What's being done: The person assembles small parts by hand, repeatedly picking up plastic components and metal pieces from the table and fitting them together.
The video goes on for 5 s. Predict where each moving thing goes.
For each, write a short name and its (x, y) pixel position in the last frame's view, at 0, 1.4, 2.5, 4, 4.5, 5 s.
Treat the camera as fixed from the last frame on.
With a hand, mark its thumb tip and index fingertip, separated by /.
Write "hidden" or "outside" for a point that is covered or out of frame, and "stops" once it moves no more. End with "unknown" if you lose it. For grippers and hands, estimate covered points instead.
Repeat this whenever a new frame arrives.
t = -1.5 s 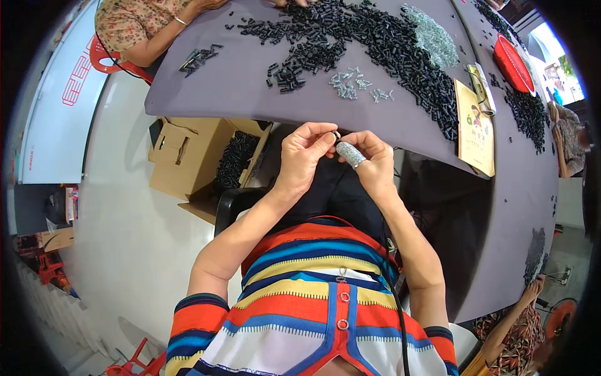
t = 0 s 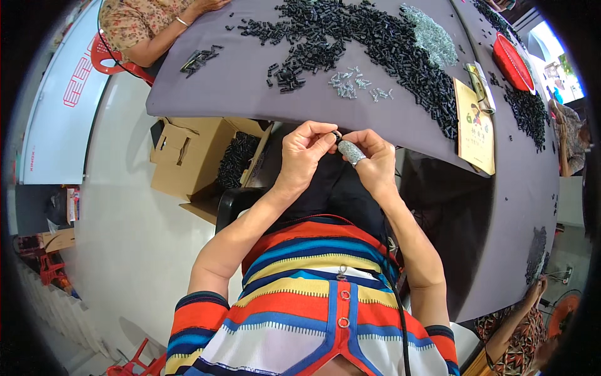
small black plastic assembly: (337, 135) (343, 149) (338, 145) hidden hidden hidden
left hand: (332, 136)/(334, 127) (336, 144)/(340, 130) (332, 138)/(336, 135) (285, 88)/(286, 83) (303, 85)/(302, 80) (315, 117)/(319, 110)
right hand: (345, 147)/(343, 141) (332, 162)/(338, 145) (401, 104)/(400, 97) (402, 113)/(397, 97) (400, 114)/(397, 99) (397, 114)/(396, 101)

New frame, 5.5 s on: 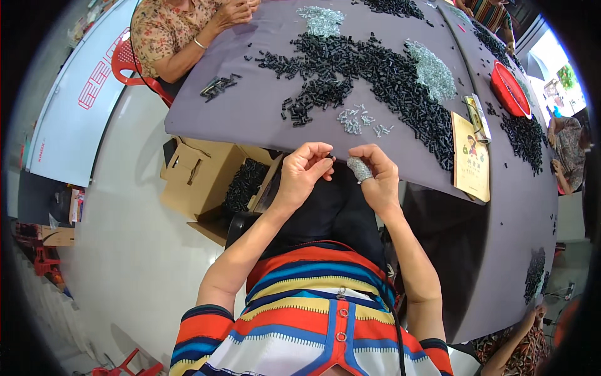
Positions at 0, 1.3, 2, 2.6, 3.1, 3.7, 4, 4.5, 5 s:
small black plastic tube: (331, 157) (332, 161) (333, 162) (334, 162) (318, 148) (320, 148) (324, 151) (335, 164) (336, 164)
small black plastic cap: hidden hidden hidden hidden hidden hidden (337, 150) (340, 167) (339, 169)
left hand: (328, 158)/(331, 148) (329, 160)/(330, 158) (332, 160)/(333, 162) (328, 158)/(329, 159) (311, 143)/(315, 139) (311, 144)/(315, 139) (314, 146)/(319, 143) (327, 159)/(330, 155) (331, 161)/(332, 159)
right hand: (356, 165)/(353, 153) (347, 176)/(340, 165) (350, 178)/(338, 166) (340, 168)/(339, 158) (341, 111)/(332, 106) (341, 112)/(330, 105) (353, 164)/(341, 148) (345, 177)/(345, 167) (348, 183)/(344, 171)

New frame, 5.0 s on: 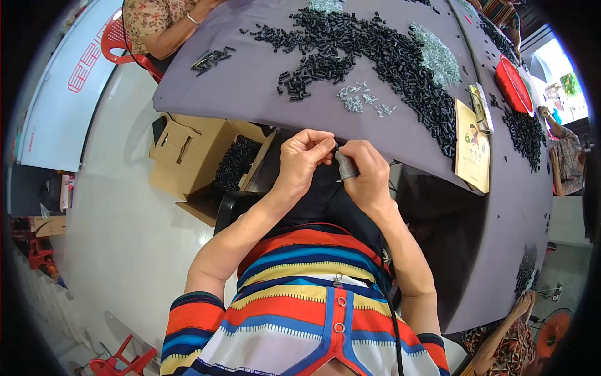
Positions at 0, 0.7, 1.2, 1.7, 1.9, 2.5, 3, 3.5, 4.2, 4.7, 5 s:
right hand: (347, 164)/(344, 150) (346, 161)/(343, 151) (346, 157)/(342, 147) (345, 158)/(342, 148) (346, 155)/(341, 149) stops

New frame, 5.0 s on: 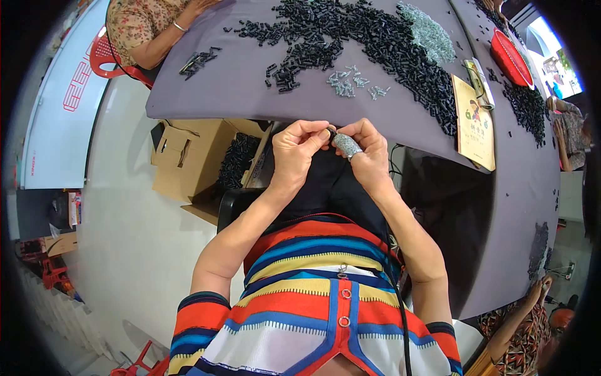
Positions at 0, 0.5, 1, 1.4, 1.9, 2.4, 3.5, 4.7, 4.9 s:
small black plastic tube: (332, 130) (328, 129) (334, 139) (336, 144) (333, 144) (326, 141) hidden hidden hidden
left hand: (325, 131)/(327, 124) (319, 126)/(320, 115) (328, 134)/(325, 114) (327, 139)/(330, 122) (325, 135)/(329, 123) (321, 128)/(323, 128) (249, 118)/(250, 116) (269, 72)/(267, 66) (275, 70)/(272, 67)
right hand: (339, 139)/(340, 135) (336, 138)/(337, 130) (333, 152)/(333, 130) (328, 153)/(333, 138) (331, 152)/(334, 137) (403, 103)/(392, 86) (409, 104)/(408, 94) (401, 115)/(399, 101) (401, 114)/(398, 100)

